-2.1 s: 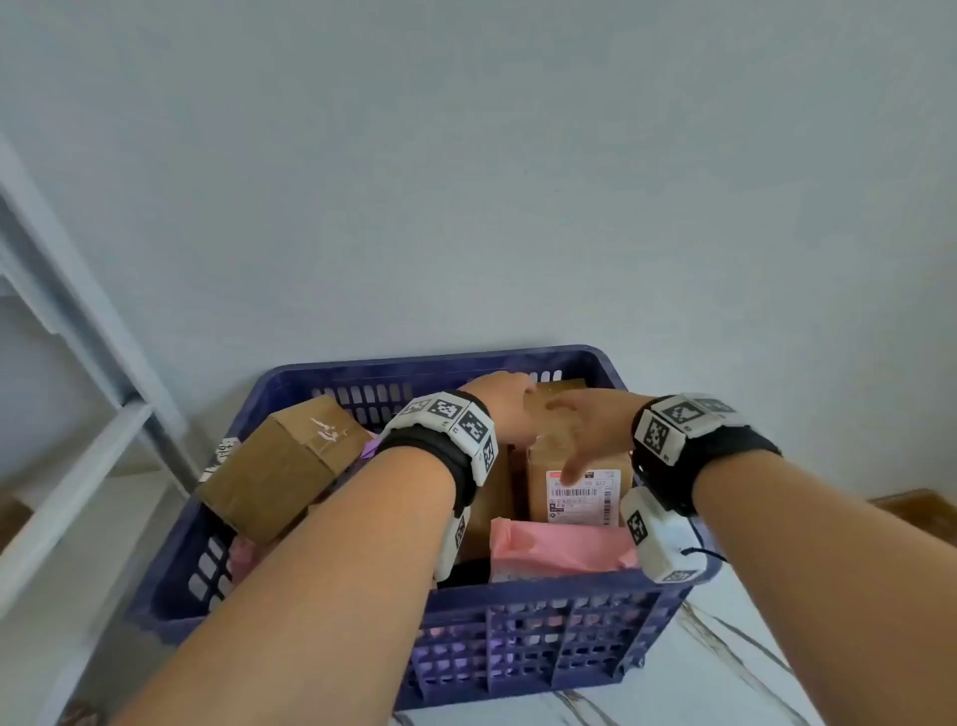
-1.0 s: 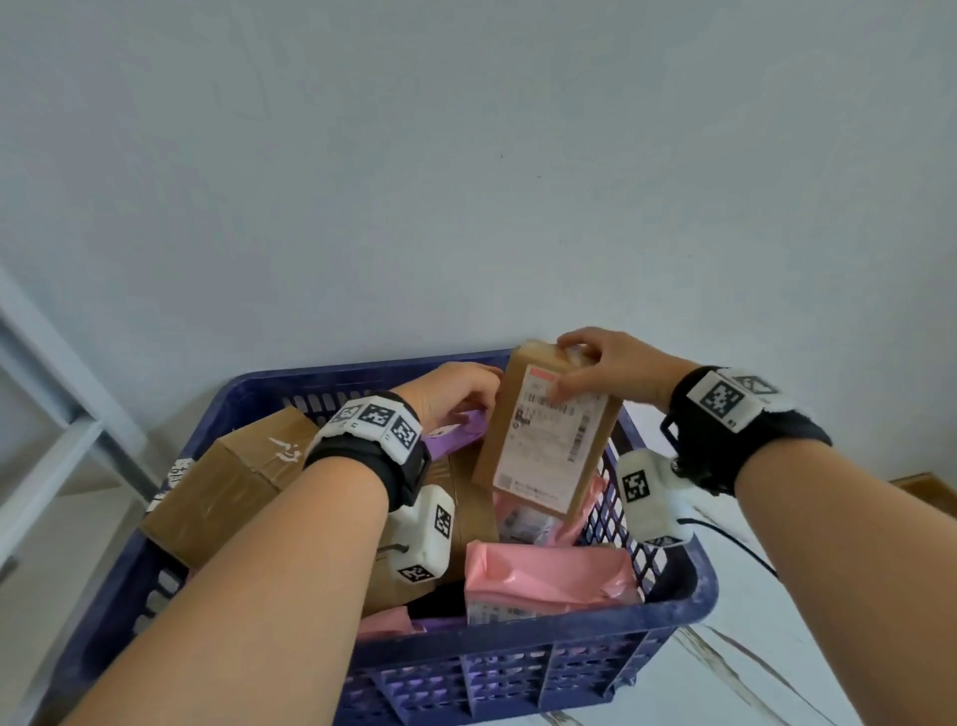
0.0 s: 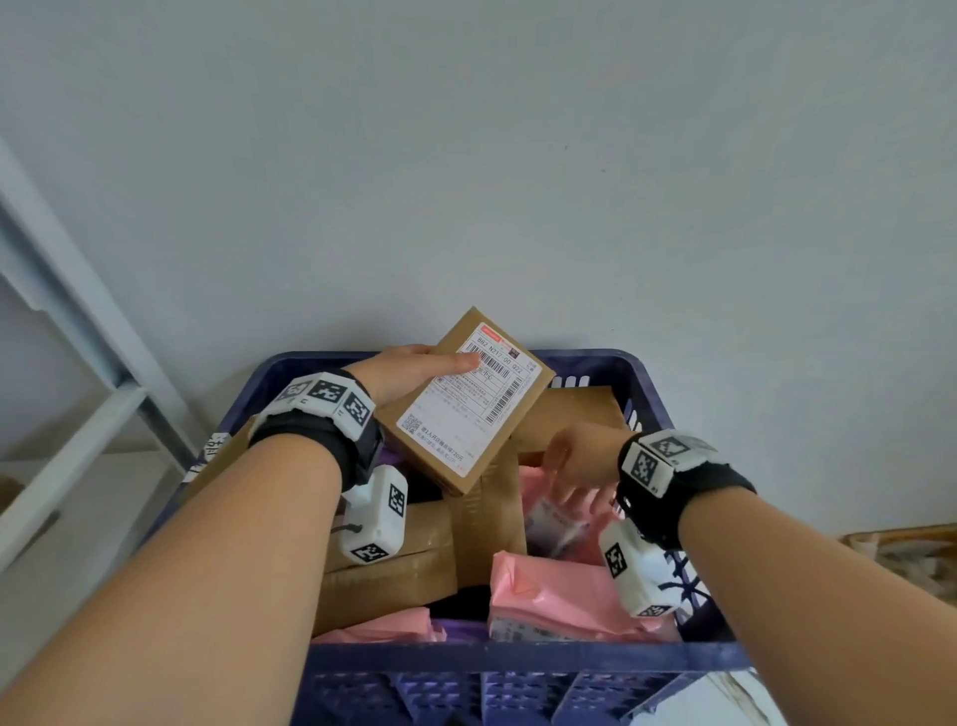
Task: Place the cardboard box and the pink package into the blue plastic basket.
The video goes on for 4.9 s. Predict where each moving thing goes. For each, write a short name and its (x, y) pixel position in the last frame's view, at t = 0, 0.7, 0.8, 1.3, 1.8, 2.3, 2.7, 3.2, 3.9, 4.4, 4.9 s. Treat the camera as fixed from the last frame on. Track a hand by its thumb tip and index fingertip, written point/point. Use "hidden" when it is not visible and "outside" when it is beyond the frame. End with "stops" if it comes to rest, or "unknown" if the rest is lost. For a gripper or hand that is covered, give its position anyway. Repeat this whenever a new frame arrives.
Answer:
cardboard box with orange-marked label: (467, 400) (423, 362) (409, 348) (357, 365) (439, 400) (439, 392) (441, 392) (441, 382) stops
flat pink package: (562, 516) (546, 474) (546, 447) (478, 404) (437, 483) (452, 479) stops
taped cardboard box with white label: (571, 415) (571, 415) (571, 415) (571, 415) (571, 415) (556, 412) (559, 390) (566, 352) (477, 276) (479, 294) (487, 296)
small cardboard box with white label: hidden hidden hidden (558, 490) (558, 490) (558, 490) (558, 490) (558, 490) (558, 490) (544, 471) (546, 476)
left hand: (479, 363)/(476, 376) (445, 322)/(441, 335) (434, 308)/(423, 317) (394, 322)/(387, 353) (434, 372)/(461, 347) (444, 371)/(471, 364) (456, 372)/(482, 337) (523, 382)/(500, 297) (458, 277)/(447, 279) (461, 297)/(442, 290) (461, 300)/(441, 292)
right hand: (556, 494)/(553, 480) (508, 381)/(555, 407) (519, 352)/(557, 376) (514, 321)/(526, 344) (492, 427)/(508, 455) (579, 485)/(545, 396) (566, 449)/(547, 367) (575, 374)/(553, 323) (568, 422)/(556, 413) (564, 505)/(528, 434) (557, 479)/(533, 446)

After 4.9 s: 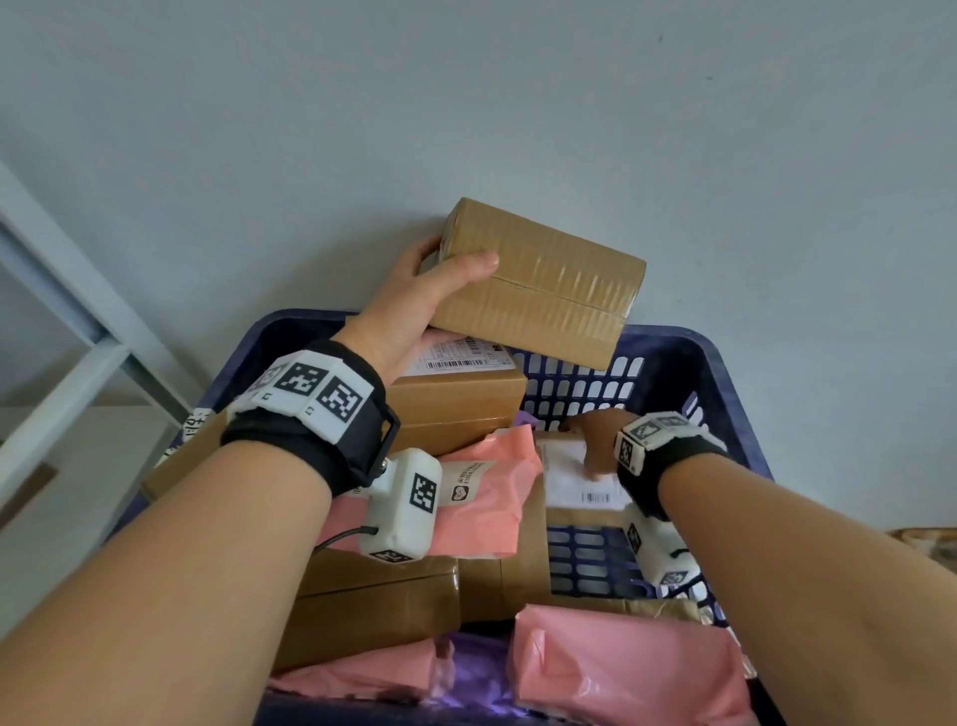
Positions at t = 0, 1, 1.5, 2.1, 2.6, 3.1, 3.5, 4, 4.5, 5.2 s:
cardboard box with orange-marked label: (452, 392) (452, 392) (452, 392) (452, 392) (452, 392) (452, 392) (452, 392) (452, 392) (452, 392) (419, 410)
taped cardboard box with white label: (538, 284) (548, 273) (574, 216) (661, 244) (671, 326) (635, 449) (611, 454) (602, 447) (614, 468) (591, 488)
small cardboard box with white label: (583, 479) (605, 539) stops
left hand: (494, 265)/(469, 248) (513, 252)/(471, 240) (490, 151)/(484, 233) (573, 181)/(554, 230) (580, 219)/(584, 282) (475, 344)/(501, 329) (475, 343)/(501, 329) (479, 341)/(501, 326) (482, 346)/(502, 331) (393, 323)/(360, 288)
right hand: (594, 475)/(567, 430) (594, 412)/(591, 399) (595, 341)/(617, 220) (690, 227)/(670, 228) (611, 366)/(632, 192) (646, 481)/(589, 350) (630, 500)/(577, 387) (616, 496)/(569, 384) (594, 462)/(585, 401) (524, 386)/(521, 337)

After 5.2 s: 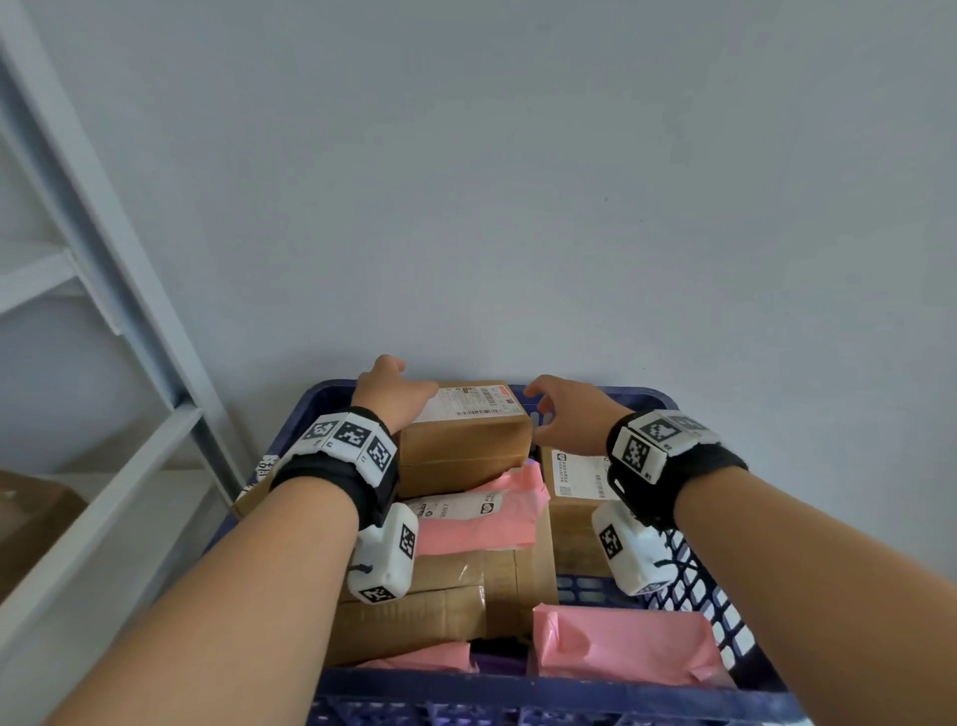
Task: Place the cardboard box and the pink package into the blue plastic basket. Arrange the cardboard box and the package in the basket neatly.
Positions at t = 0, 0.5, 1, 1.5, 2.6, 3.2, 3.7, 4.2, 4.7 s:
cardboard box with orange-marked label: (461, 436) (456, 428) (478, 388) (559, 414) (636, 447) (629, 429) (612, 360) (617, 388) (578, 410)
thick pink package: (628, 647) (628, 647) (628, 647) (628, 647) (633, 652) (610, 572) (587, 491) (485, 389) (443, 479)
left hand: (428, 384)/(399, 360) (453, 382)/(404, 397) (447, 354)/(445, 372) (519, 373)/(516, 391) (625, 677)/(592, 636) unknown
right hand: (530, 428)/(525, 394) (508, 449)/(505, 392) (516, 413)/(537, 344) (550, 452)/(546, 332) (597, 478)/(612, 386) (596, 460)/(613, 374) (588, 389)/(610, 313) (583, 398)/(620, 325) (553, 426)/(581, 342)

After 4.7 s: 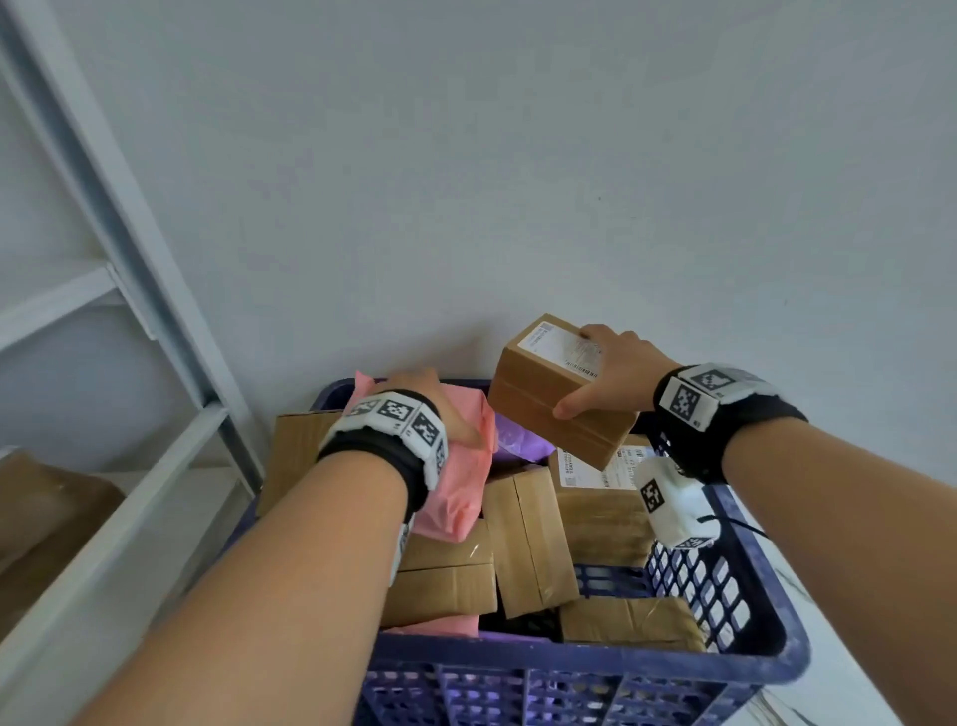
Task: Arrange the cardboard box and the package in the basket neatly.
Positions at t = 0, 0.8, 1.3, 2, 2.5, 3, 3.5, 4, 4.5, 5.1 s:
cardboard box with orange-marked label: (565, 389) (553, 430) (539, 424) (538, 425) (534, 396) (519, 375) (528, 374) (520, 397) stops
thick pink package: (449, 464) (453, 534) stops
narrow plain cardboard box: (529, 540) (529, 540) (529, 540) (529, 540) (525, 531) (523, 510) (505, 486) (510, 504) stops
worn taped cardboard box: (631, 624) (631, 624) (631, 624) (631, 624) (631, 624) (631, 624) (631, 624) (631, 624) (604, 626) (609, 617)
left hand: (497, 441)/(434, 394) (552, 471)/(531, 382) (538, 459)/(516, 381) (536, 456)/(513, 388) (543, 423)/(509, 354) (530, 400)/(487, 340) (535, 405)/(502, 327) (521, 439)/(500, 343) stops
right hand: (552, 413)/(579, 334) (579, 445)/(590, 367) (625, 611)/(632, 602) (622, 645)/(599, 606) (520, 581)/(521, 545) (512, 515)/(513, 515) (513, 468)/(513, 472) (547, 536)/(553, 544) (624, 627)/(606, 598) (612, 601)/(606, 582)

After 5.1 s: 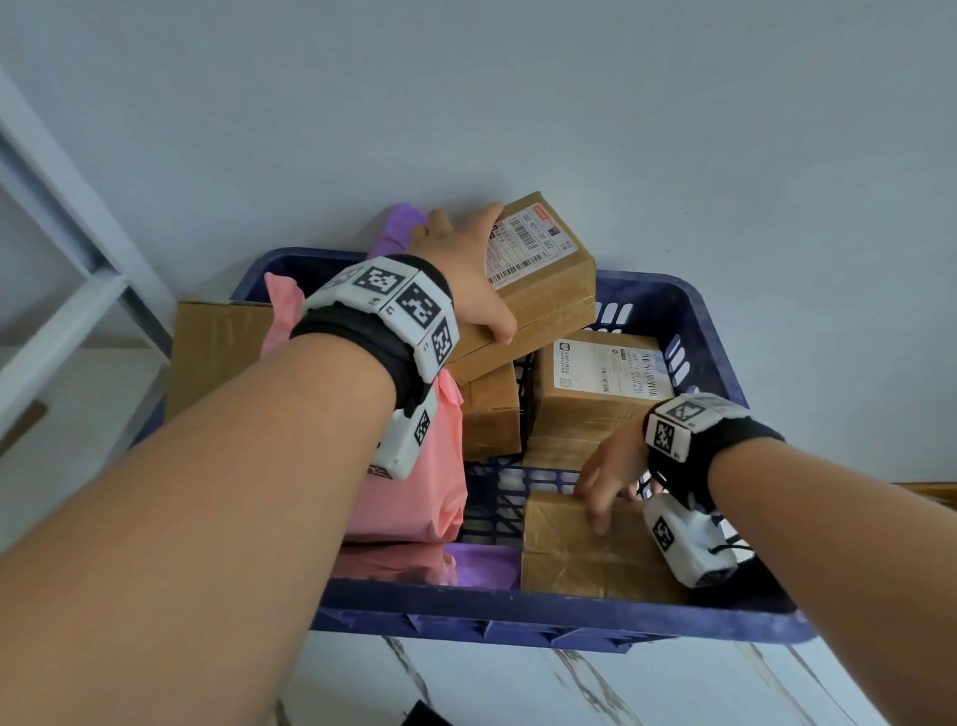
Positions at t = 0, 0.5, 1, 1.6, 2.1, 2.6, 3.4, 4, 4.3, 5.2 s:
cardboard box with orange-marked label: (517, 284) (519, 284) (521, 283) (520, 284) (520, 284) (520, 284) (545, 319) (540, 356) (569, 364) (598, 476)
worn taped cardboard box: (598, 549) (597, 571) (600, 551) (594, 536) (566, 538) (582, 518) (625, 576) stops
left hand: (506, 342)/(494, 210) (508, 343)/(495, 209) (509, 343)/(493, 209) (510, 344)/(493, 208) (509, 342)/(494, 207) (509, 341)/(495, 207) (536, 373)/(513, 232) (493, 408)/(497, 301) (472, 404)/(482, 295) (534, 437)/(538, 431)
right hand: (595, 520)/(587, 495) (560, 610)/(520, 524) (573, 543)/(554, 497) (587, 541)/(548, 467) (596, 582)/(514, 474) (579, 511)/(572, 477) (549, 361)/(548, 217) (536, 410)/(512, 291) (578, 426)/(555, 287) (614, 508)/(559, 399)

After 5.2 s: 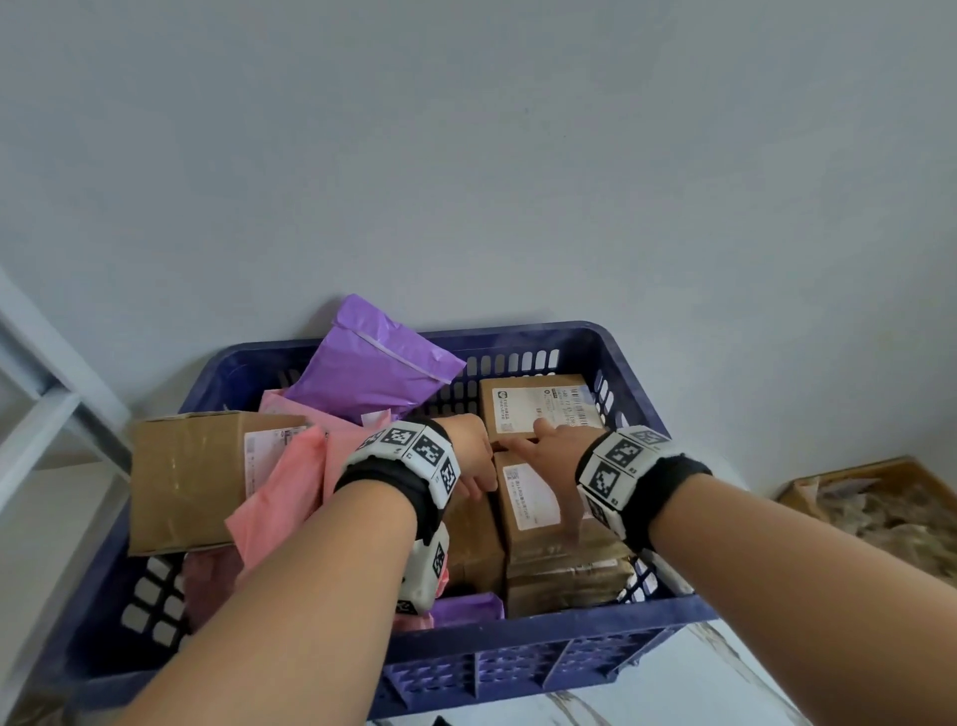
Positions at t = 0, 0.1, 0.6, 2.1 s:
left hand: (488, 481)/(490, 474) (495, 483)/(489, 475) (460, 435)/(463, 437) (280, 460)/(248, 454)
right hand: (567, 532)/(505, 442) (554, 543)/(509, 448) (491, 461)/(513, 439) (400, 429)/(412, 439)

